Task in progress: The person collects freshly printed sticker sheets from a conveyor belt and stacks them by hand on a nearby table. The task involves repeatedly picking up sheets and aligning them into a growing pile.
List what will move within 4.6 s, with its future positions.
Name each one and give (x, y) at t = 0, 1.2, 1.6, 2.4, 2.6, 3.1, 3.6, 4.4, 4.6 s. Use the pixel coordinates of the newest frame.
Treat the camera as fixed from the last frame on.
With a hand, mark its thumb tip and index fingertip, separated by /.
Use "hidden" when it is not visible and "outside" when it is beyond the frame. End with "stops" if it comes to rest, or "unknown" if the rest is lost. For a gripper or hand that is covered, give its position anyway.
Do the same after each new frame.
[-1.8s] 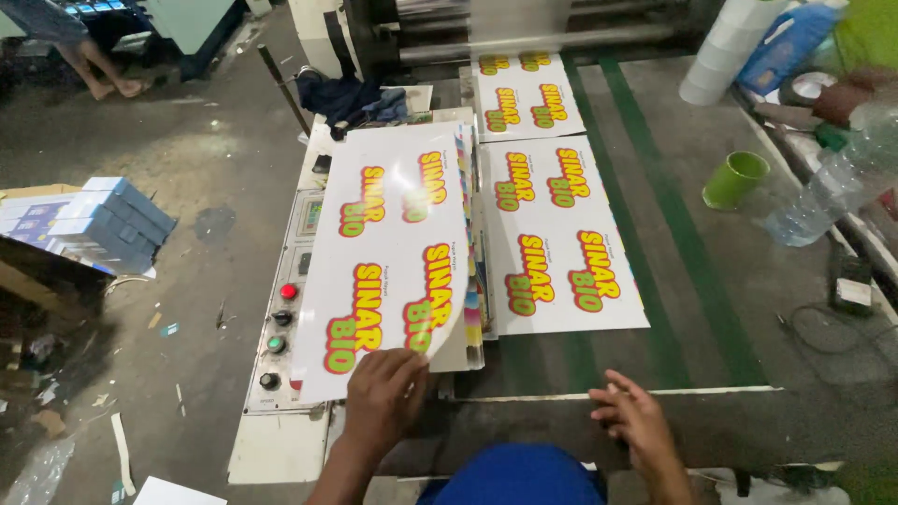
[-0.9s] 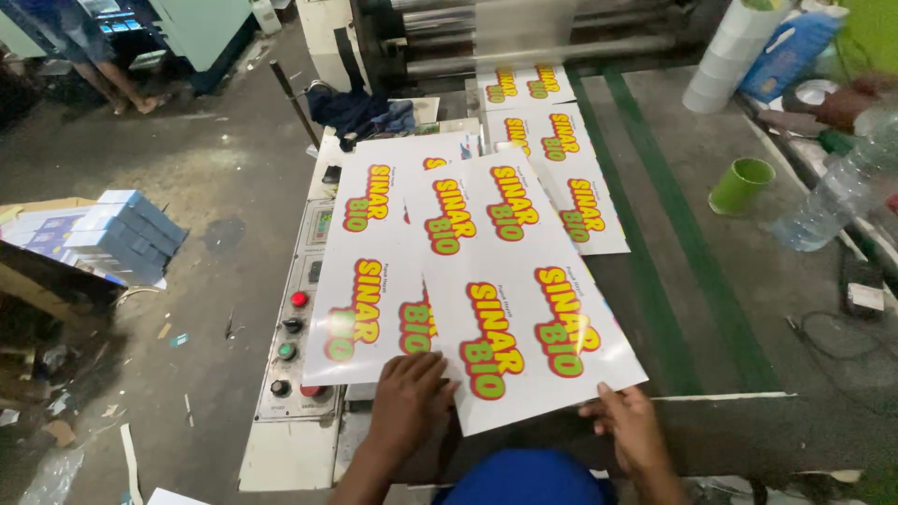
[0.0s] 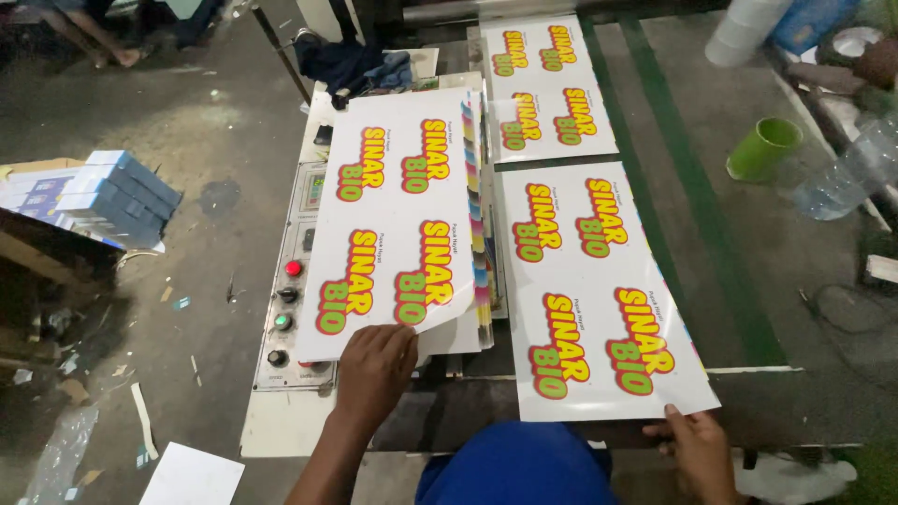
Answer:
white SINAR BIO sticker sheet: (589, 281) (566, 89) stops
white SINAR BIO sticker sheet: (393, 217) (435, 261) (466, 257) (613, 287) (608, 284) (589, 245) (546, 64) stops
white SINAR BIO sticker sheet: hidden (342, 231) (342, 231) (407, 221) (406, 220) (404, 224) (411, 238) (489, 262) (526, 264)
left hand: (412, 343)/(409, 333) (517, 387)/(512, 371) (508, 380)/(503, 362) (428, 349)/(426, 344) (426, 353)/(430, 341) (422, 345)/(425, 335) (458, 355)/(457, 341) (475, 358)/(469, 339) (460, 372)/(440, 329)
right hand: (671, 408)/(665, 401) (535, 375)/(525, 371) (566, 361)/(555, 360) (689, 407)/(687, 397) (684, 412)/(680, 402) (644, 333)/(641, 329) (599, 361)/(594, 346) (602, 355)/(592, 352) (640, 366)/(628, 366)

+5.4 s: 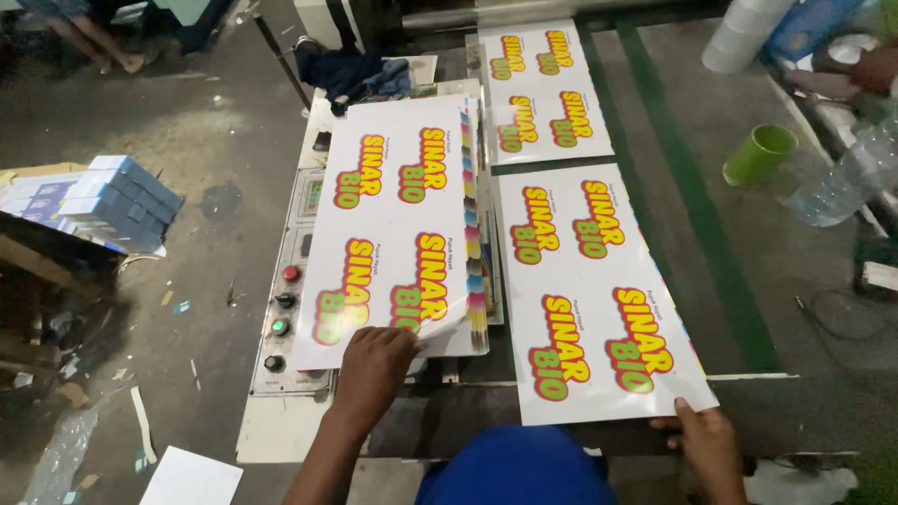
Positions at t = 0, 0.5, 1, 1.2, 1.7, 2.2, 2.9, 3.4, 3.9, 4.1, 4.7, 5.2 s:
white SINAR BIO sticker sheet: (586, 281) (569, 234) (537, 43) (537, 43) (537, 43) (537, 43) (537, 43) (537, 43) (537, 43) (537, 43) (537, 43) hidden
white SINAR BIO sticker sheet: (393, 222) (385, 230) (404, 261) (432, 274) (487, 261) (586, 283) (586, 258) (574, 205) stops
white SINAR BIO sticker sheet: hidden hidden (327, 243) (327, 243) (327, 243) (327, 243) (393, 229) (393, 239) (435, 260) (442, 262) (577, 269) (584, 288)
white SINAR BIO sticker sheet: hidden hidden hidden hidden hidden hidden hidden hidden (332, 239) (332, 239) (332, 239) (398, 223)
left hand: (419, 348)/(412, 344) (396, 339)/(390, 333) (480, 361)/(476, 353) (518, 392)/(513, 377) (476, 362)/(466, 343) (422, 369)/(423, 345) (414, 347)/(417, 337) (431, 349)/(428, 338) (525, 383)/(518, 367) (521, 391)/(512, 364) (417, 366)/(419, 336) (410, 338)/(405, 331)
right hand: (678, 403)/(671, 396) (660, 335)/(660, 330) (570, 359)/(562, 341) (527, 380)/(518, 373) (594, 351)/(584, 348) (681, 403)/(674, 397) (646, 353)/(643, 348) (641, 359)/(644, 345) (536, 368)/(526, 371) (553, 361)/(541, 372) (679, 394)/(672, 383) (675, 418)/(669, 410)

